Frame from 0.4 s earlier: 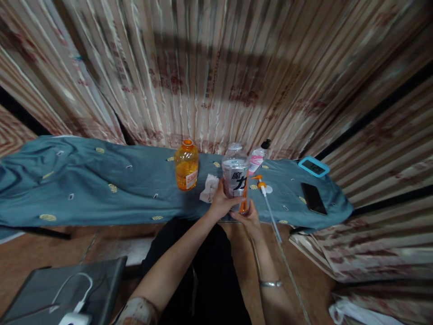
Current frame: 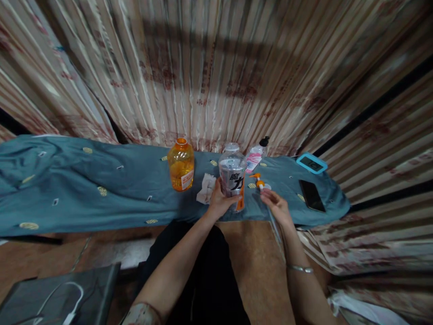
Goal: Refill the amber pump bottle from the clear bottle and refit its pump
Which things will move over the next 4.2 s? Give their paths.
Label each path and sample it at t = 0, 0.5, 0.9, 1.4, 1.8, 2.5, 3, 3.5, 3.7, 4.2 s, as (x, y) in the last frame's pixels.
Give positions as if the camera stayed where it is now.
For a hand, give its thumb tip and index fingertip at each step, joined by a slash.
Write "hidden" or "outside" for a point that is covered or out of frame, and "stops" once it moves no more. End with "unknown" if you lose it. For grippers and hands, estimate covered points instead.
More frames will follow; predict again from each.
amber bottle: (181, 165) (181, 165) (181, 165) (181, 165) (181, 165) (181, 165) (181, 165) (173, 168) (176, 163) hidden
clear plastic bottle: (232, 173) (237, 177) (239, 178) (237, 182) (237, 185) (171, 189) (152, 165) (149, 168) stops
orange pump with tube: (260, 185) (260, 185) (260, 185) (260, 185) (260, 185) (260, 185) (259, 186) (296, 171) (330, 140) (276, 69)
white bottle cap: (268, 187) (266, 175) (264, 162) (251, 166) (219, 165) (174, 165) (147, 142) (141, 141) stops
left hand: (242, 198)/(227, 180) (244, 200)/(231, 180) (242, 203)/(231, 180) (232, 205)/(224, 179) (226, 202)/(222, 179) (179, 209)/(163, 189) (166, 182)/(144, 168) (187, 192)/(165, 170) (195, 181)/(168, 160) unknown
right hand: (261, 192)/(261, 189) (259, 179)/(262, 178) (259, 165)/(259, 160) (251, 174)/(242, 160) (247, 174)/(259, 173) (255, 182)/(260, 185) (254, 191)/(260, 188) (282, 174)/(284, 175) (309, 140)/(303, 147) (251, 77)/(253, 87)

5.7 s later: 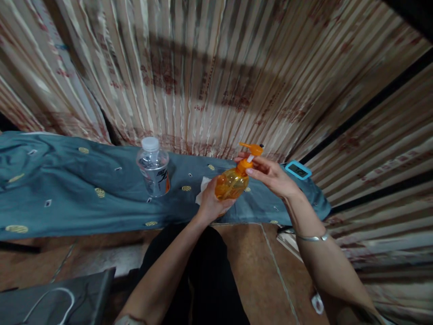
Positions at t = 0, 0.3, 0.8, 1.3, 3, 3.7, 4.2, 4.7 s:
amber bottle: (231, 183) (237, 184) (240, 183) (237, 184) (237, 184) (237, 183) (254, 181) (260, 177)
orange pump with tube: (247, 162) (253, 163) (256, 164) (256, 163) (255, 165) (255, 167) (275, 158) (281, 156)
left hand: (235, 200)/(225, 180) (240, 201)/(231, 181) (243, 197)/(233, 179) (244, 197)/(232, 179) (241, 200)/(230, 180) (243, 202)/(232, 179) (240, 204)/(229, 179) (234, 202)/(229, 181)
right hand: (246, 171)/(239, 161) (249, 173)/(242, 164) (249, 170)/(246, 165) (244, 166)/(246, 165) (242, 169)/(244, 166) (237, 177)/(244, 172) (258, 168)/(265, 165) (263, 166)/(269, 164)

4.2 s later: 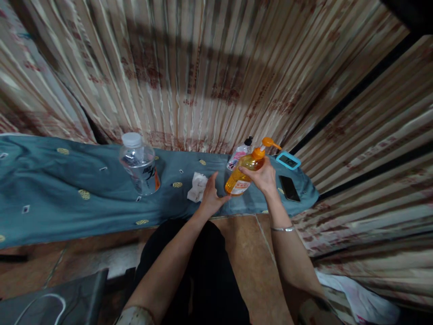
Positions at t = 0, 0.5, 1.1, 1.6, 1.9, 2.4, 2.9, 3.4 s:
amber bottle: (244, 173) (250, 169) (225, 167) (187, 166) (192, 168) (203, 169) (208, 172) (206, 173)
orange pump with tube: (262, 149) (269, 147) (239, 141) (195, 136) (198, 140) (204, 142) (217, 153) (208, 149)
crumpled white tissue: (197, 188) (197, 188) (197, 188) (198, 187) (209, 183) (217, 169) (199, 161) (217, 159)
left hand: (230, 197)/(219, 173) (225, 195)/(219, 175) (227, 189)/(211, 166) (195, 178)/(179, 165) (200, 180)/(184, 166) (213, 181)/(198, 168) (210, 188)/(199, 166) (216, 189)/(195, 163)
right hand: (247, 161)/(254, 157) (252, 158)/(258, 156) (215, 166)/(230, 152) (191, 189)/(196, 180) (203, 185)/(207, 180) (205, 171)/(209, 166) (214, 150)/(214, 149) (213, 156)/(210, 153)

